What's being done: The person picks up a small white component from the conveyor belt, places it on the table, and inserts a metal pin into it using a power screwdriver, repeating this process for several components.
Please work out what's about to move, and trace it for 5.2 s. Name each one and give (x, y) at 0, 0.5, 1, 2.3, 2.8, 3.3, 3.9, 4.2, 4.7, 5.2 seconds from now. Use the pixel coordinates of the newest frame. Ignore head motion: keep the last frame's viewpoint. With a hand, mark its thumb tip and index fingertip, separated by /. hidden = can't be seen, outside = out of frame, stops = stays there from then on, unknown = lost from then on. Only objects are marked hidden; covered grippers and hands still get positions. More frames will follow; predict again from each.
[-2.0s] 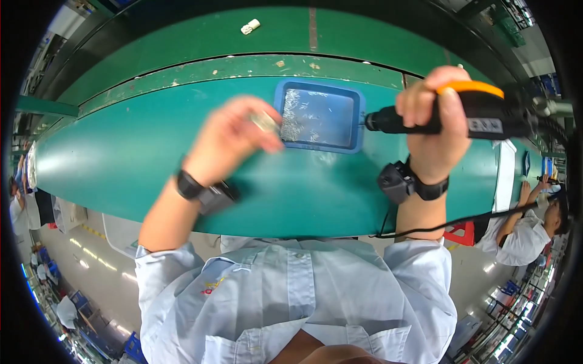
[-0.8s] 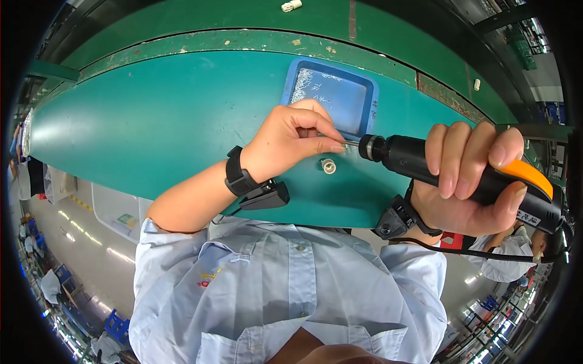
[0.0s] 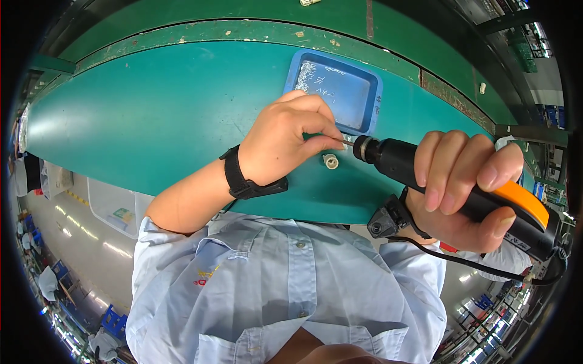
black and orange power screwdriver: (469, 189) (466, 184) (435, 168) (434, 92) (460, 161) (461, 173) (465, 165) (453, 169) (435, 157) (430, 155)
right hand: (507, 238)/(493, 182) (503, 211)/(472, 152) (420, 166)/(401, 134) (431, 65)/(405, 51) (512, 175)/(474, 129) (513, 215)/(484, 155) (509, 179)/(465, 129) (466, 174)/(427, 133) (405, 156)/(392, 129) (384, 150)/(376, 126)

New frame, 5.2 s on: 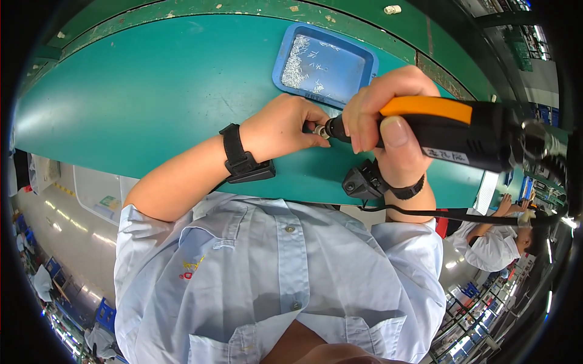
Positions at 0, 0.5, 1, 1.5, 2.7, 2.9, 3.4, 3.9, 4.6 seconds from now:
black and orange power screwdriver: (433, 132) (512, 161) (517, 168) (464, 183) (480, 192) (479, 181) (468, 174) (477, 167) (452, 97)
small white cylindrical component: (322, 132) (297, 27) outside outside stops
left hand: (322, 145)/(323, 131) (293, 42)/(296, 24) outside (167, 29)/(143, 14) unknown
right hand: (387, 124)/(376, 101) (545, 185)/(530, 123) (523, 179)/(508, 122) (464, 231)/(449, 132) (418, 220)/(433, 162) (428, 208)/(443, 152) (427, 207)/(450, 152) (438, 208)/(468, 150) (423, 156)/(431, 85)

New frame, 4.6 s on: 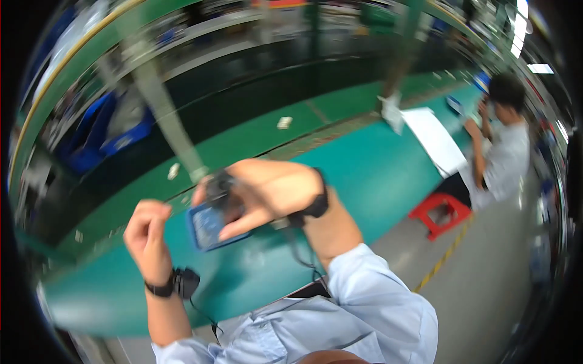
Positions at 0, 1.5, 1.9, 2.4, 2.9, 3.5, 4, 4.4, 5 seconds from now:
black and orange power screwdriver: (224, 195) (228, 170) (242, 173) (236, 183) (216, 174) (218, 186) (226, 186) (227, 183) (223, 186)
small white cylindrical component: (78, 237) (78, 237) (78, 237) (86, 219) (227, 261) (236, 262) stops
left hand: (162, 213)/(167, 219) (103, 227)/(99, 228) (87, 227)/(82, 227) (99, 217)/(96, 215) (242, 266)/(240, 256) (247, 270)/(243, 257) (226, 227)/(223, 217) (222, 220)/(223, 216) (230, 227)/(223, 222)
right hand: (233, 237)/(211, 204) (214, 172)/(215, 135) (233, 173)/(241, 150) (227, 187)/(239, 153) (207, 171)/(205, 149) (199, 186)/(197, 182) (215, 176)/(211, 176) (218, 172)/(211, 171) (215, 175)/(208, 173)

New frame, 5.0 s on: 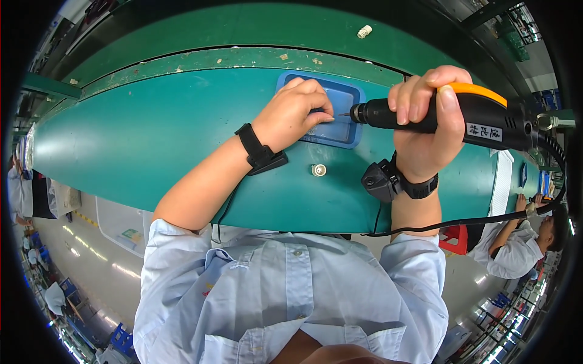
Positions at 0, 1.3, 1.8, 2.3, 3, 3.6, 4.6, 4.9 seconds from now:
black and orange power screwdriver: (448, 116) (401, 179) (385, 182) (383, 159) (421, 124) (443, 164) (403, 163) (388, 160)
left hand: (328, 124)/(324, 114) (324, 180)/(322, 168) (327, 182)/(325, 168) (325, 180)/(325, 167) (313, 143)/(319, 125) (320, 153)/(324, 147) (315, 176)/(322, 164) (317, 178)/(320, 164)
right hand: (451, 96)/(431, 78) (389, 172)/(379, 148) (357, 182)/(360, 155) (364, 157)/(355, 142) (414, 98)/(394, 87) (457, 183)/(434, 136) (392, 154)/(370, 129) (353, 162)/(350, 139)

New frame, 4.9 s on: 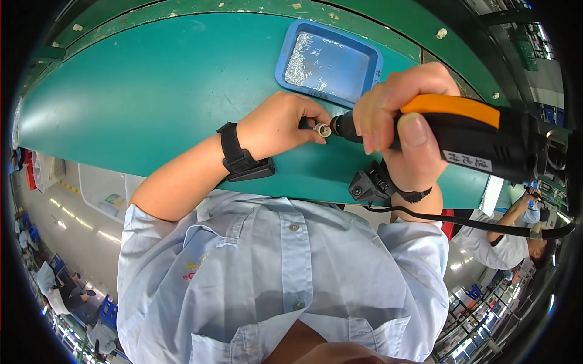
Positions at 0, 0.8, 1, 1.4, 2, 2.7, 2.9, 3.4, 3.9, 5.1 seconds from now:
black and orange power screwdriver: (442, 135) (487, 163) (514, 172) (502, 133) (471, 91) (462, 73) (452, 81) (443, 61) (478, 142) (460, 155)
small white cylindrical component: (323, 130) (323, 135) (258, 1) outside stops
small white cylindrical component: (77, 27) (77, 27) (77, 27) (77, 27) (77, 27) (253, 91) (327, 142) (327, 136) stops
left hand: (321, 141)/(327, 126) (319, 127)/(328, 112) (261, 14)/outside outside (91, 22)/(81, 25) (261, 108)/(263, 87) (327, 157)/(328, 143) (329, 153)/(328, 136) (330, 119)/(335, 110) (326, 145)/(336, 128)
right hand: (406, 130)/(392, 101) (500, 185)/(478, 124) (516, 195)/(511, 140) (507, 137)/(493, 99) (496, 98)/(479, 83) (476, 64)/(455, 40) (445, 58)/(425, 41) (425, 34)/(406, 22) (529, 178)/(507, 125) (504, 188)/(478, 132)

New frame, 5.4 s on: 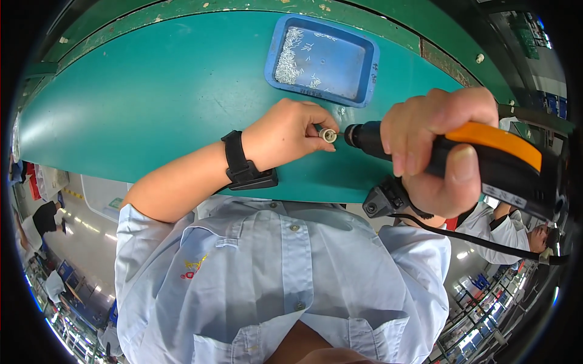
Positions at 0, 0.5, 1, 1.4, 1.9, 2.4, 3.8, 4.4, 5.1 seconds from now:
black and orange power screwdriver: (465, 160) (448, 155) (443, 152) (476, 151) (431, 43) (479, 73) (502, 137) (480, 153) (451, 158)
left hand: (327, 147)/(334, 131) (332, 147)/(333, 134) (332, 149)/(333, 135) (332, 148)/(336, 132) (308, 87)/(308, 70) (342, 66)/(343, 55) (337, 91)/(340, 83) (336, 118)/(338, 104) (322, 145)/(330, 129)
right hand: (472, 160)/(441, 113) (433, 152)/(414, 111) (419, 146)/(405, 116) (498, 165)/(461, 116) (402, 13)/(378, 9) (492, 48)/(465, 27) (549, 153)/(535, 97) (541, 188)/(522, 118) (428, 144)/(409, 106)

